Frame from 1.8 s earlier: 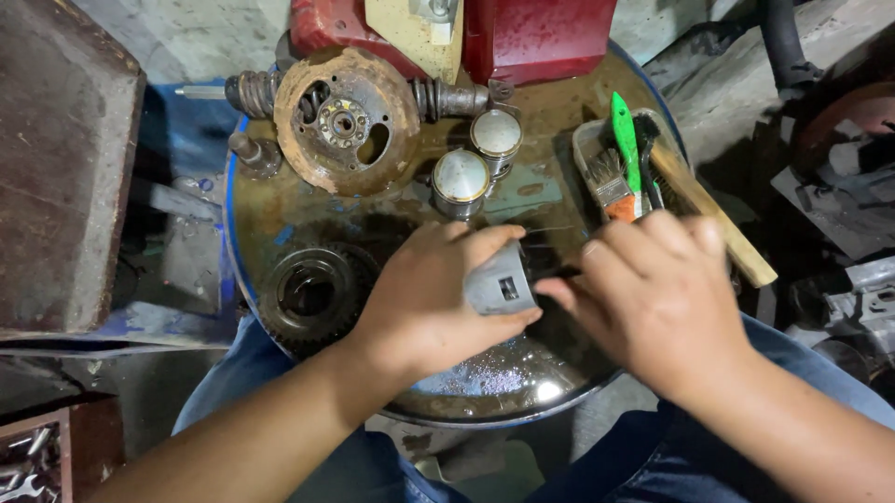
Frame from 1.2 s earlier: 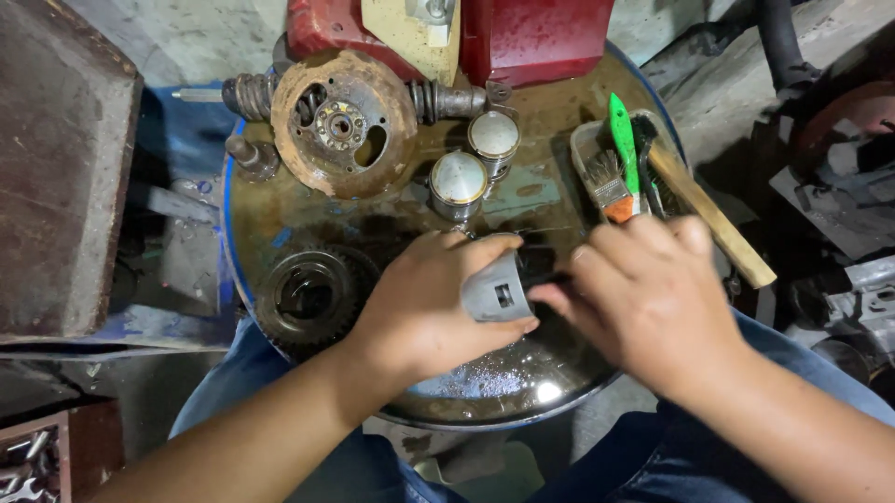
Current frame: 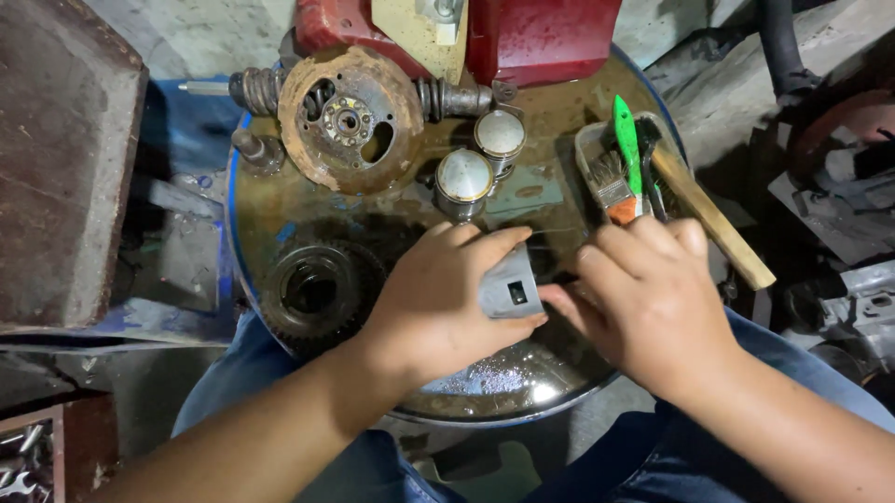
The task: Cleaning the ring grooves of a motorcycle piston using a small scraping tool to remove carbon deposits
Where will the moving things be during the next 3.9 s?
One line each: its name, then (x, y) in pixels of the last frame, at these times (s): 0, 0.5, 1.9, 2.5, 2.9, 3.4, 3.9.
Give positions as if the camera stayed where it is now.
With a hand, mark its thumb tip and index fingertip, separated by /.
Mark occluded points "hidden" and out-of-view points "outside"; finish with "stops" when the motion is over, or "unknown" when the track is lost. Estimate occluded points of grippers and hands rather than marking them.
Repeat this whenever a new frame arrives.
small black scraping brush: (562, 278) (561, 275) (559, 276) (576, 263) (582, 261) (595, 264) (585, 271)
right hand: (540, 288)/(597, 288) (536, 289)/(597, 286) (538, 288)/(604, 291) (564, 279)/(613, 254) (568, 273)/(626, 258) (581, 274)/(652, 272) (568, 282)/(624, 268)

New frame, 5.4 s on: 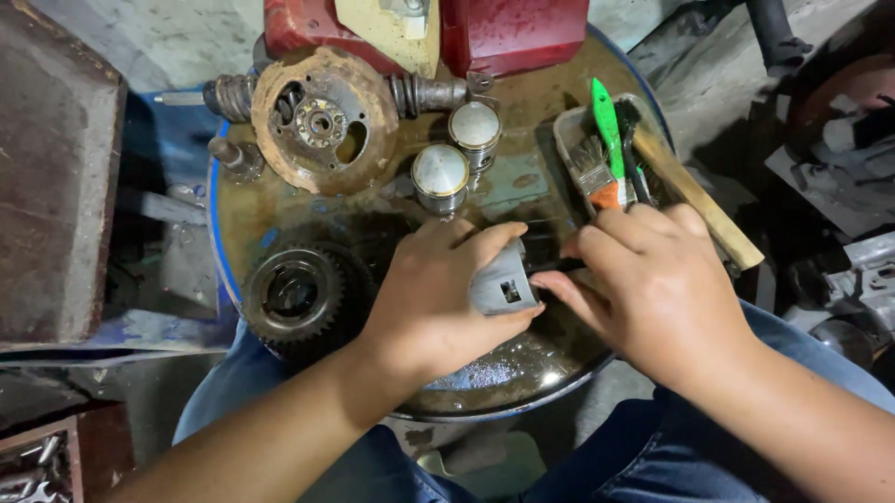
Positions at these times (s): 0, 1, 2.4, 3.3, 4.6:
left hand: (534, 311)/(520, 228) (525, 303)/(511, 224) (505, 305)/(512, 220) (505, 312)/(520, 220) (512, 302)/(523, 213)
right hand: (538, 278)/(583, 266) (537, 268)/(597, 262) (571, 259)/(586, 251) (578, 255)/(582, 253) (571, 262)/(567, 252)

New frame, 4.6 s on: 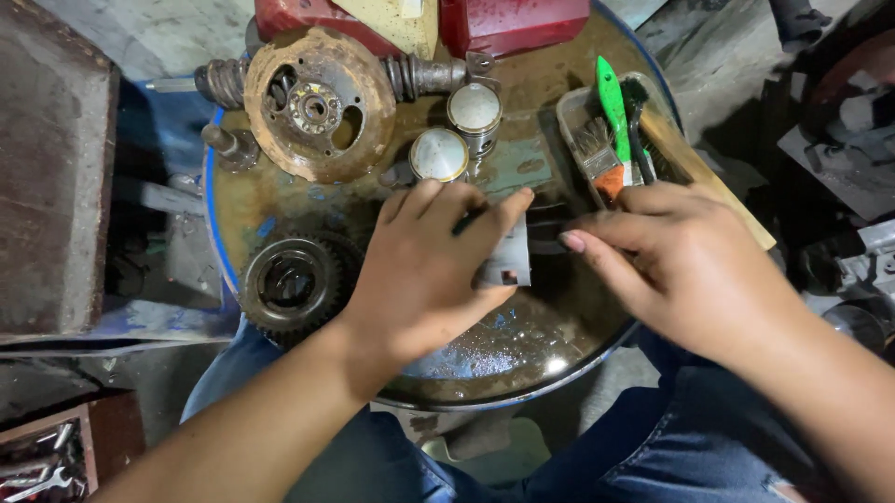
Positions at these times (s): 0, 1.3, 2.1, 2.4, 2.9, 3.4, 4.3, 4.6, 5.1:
gray metal piston with square skirt window: (501, 254) (488, 257) (489, 260) (485, 251) (477, 240) (479, 244) (483, 252) stops
small black scraping brush: (554, 246) (532, 241) (527, 244) (540, 237) (543, 230) (544, 233) (546, 240) (548, 242) (553, 244)
left hand: (514, 289)/(525, 198) (503, 290)/(512, 203) (507, 297)/(517, 209) (502, 283)/(513, 199) (497, 278)/(500, 188) (500, 284)/(506, 190) (504, 287)/(513, 197) stops
right hand: (574, 248)/(571, 238) (601, 258)/(549, 216) (595, 258)/(541, 228) (611, 249)/(561, 215) (589, 244)/(560, 209) (588, 256)/(565, 215) (598, 258)/(572, 222) stops

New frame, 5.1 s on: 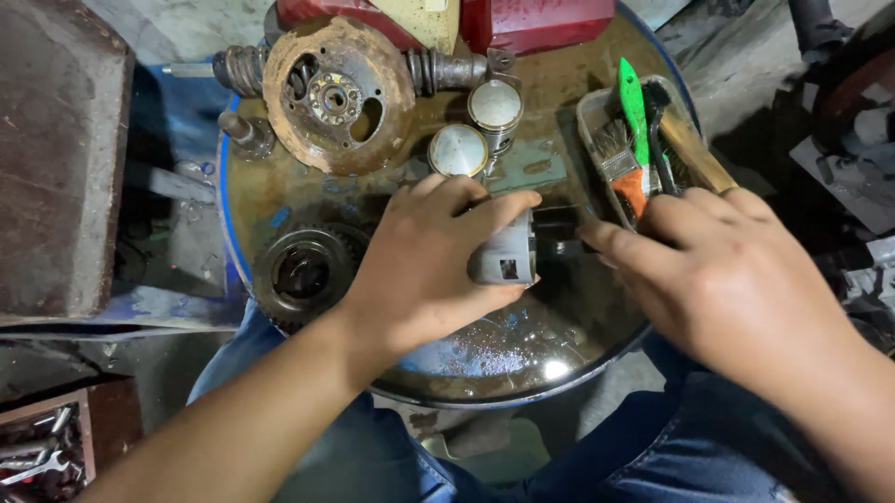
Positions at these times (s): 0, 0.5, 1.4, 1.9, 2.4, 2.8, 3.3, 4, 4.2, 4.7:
gray metal piston with square skirt window: (499, 251) (498, 249) (498, 248) (499, 248) (506, 258) (510, 263) (502, 261) (490, 248) (509, 268) (502, 261)
small black scraping brush: (571, 246) (569, 243) (568, 241) (562, 240) (548, 244) (549, 254) (540, 250) (557, 242) (550, 261) (552, 253)
left hand: (520, 291)/(531, 203) (514, 287)/(531, 198) (512, 285)/(536, 193) (513, 285)/(534, 192) (517, 293)/(538, 204) (515, 303)/(542, 210) (503, 297)/(533, 213) (499, 285)/(525, 200) (508, 305)/(541, 220) (514, 297)/(535, 210)
right hand: (614, 264)/(593, 224) (615, 264)/(595, 227) (614, 269)/(590, 226) (616, 267)/(582, 226) (574, 267)/(558, 232) (575, 275)/(560, 240) (565, 268)/(548, 236) (592, 265)/(574, 225) (574, 279)/(553, 241) (585, 273)/(566, 237)

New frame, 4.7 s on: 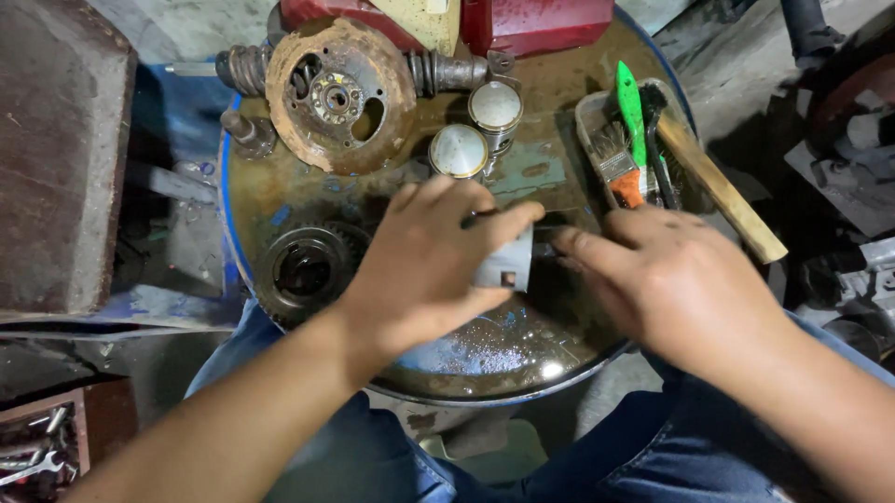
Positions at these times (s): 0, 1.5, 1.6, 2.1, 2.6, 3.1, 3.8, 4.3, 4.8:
gray metal piston with square skirt window: (501, 258) (489, 248) (504, 263) (502, 262) (498, 258) (485, 248) (508, 270) (510, 263) (493, 248)
left hand: (512, 295)/(533, 209) (496, 285)/(522, 197) (509, 293)/(535, 211) (502, 294)/(534, 213) (503, 296)/(529, 210) (497, 286)/(520, 199) (504, 303)/(537, 222) (506, 299)/(540, 214) (502, 284)/(528, 195)
right hand: (582, 272)/(563, 236) (583, 261)/(570, 228) (565, 267)/(556, 235) (556, 270)/(546, 237) (558, 272)/(549, 241) (568, 260)/(560, 228) (556, 277)/(550, 246) (567, 280)/(551, 244) (575, 266)/(563, 234)

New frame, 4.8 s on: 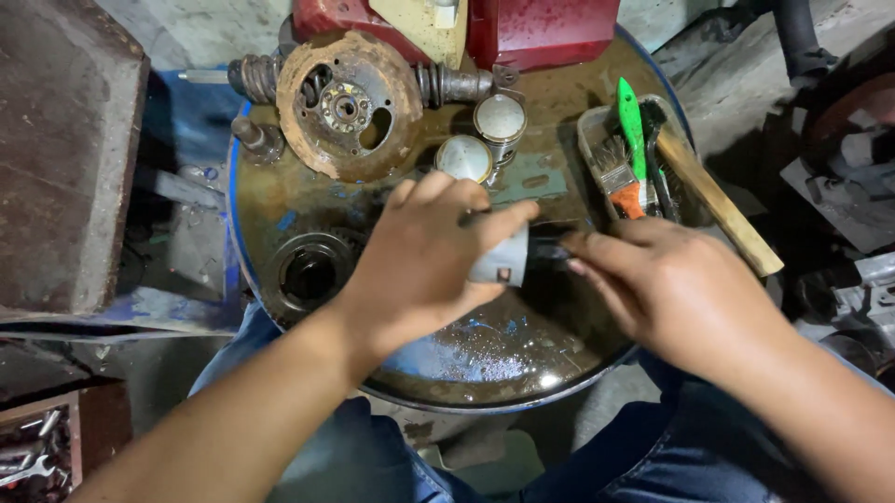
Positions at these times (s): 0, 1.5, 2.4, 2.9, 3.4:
gray metal piston with square skirt window: (496, 256) (505, 262) (511, 266) (459, 226) (461, 220)
small black scraping brush: (557, 253) (556, 252) (550, 259) (644, 156) (638, 135)
left hand: (504, 292)/(531, 205) (496, 296)/(537, 213) (498, 297)/(544, 220) (474, 256)/(492, 171) (476, 254)/(487, 176)
right hand: (577, 274)/(565, 243) (578, 274)/(568, 242) (565, 279)/(559, 247) (677, 180)/(665, 154) (665, 146)/(659, 125)

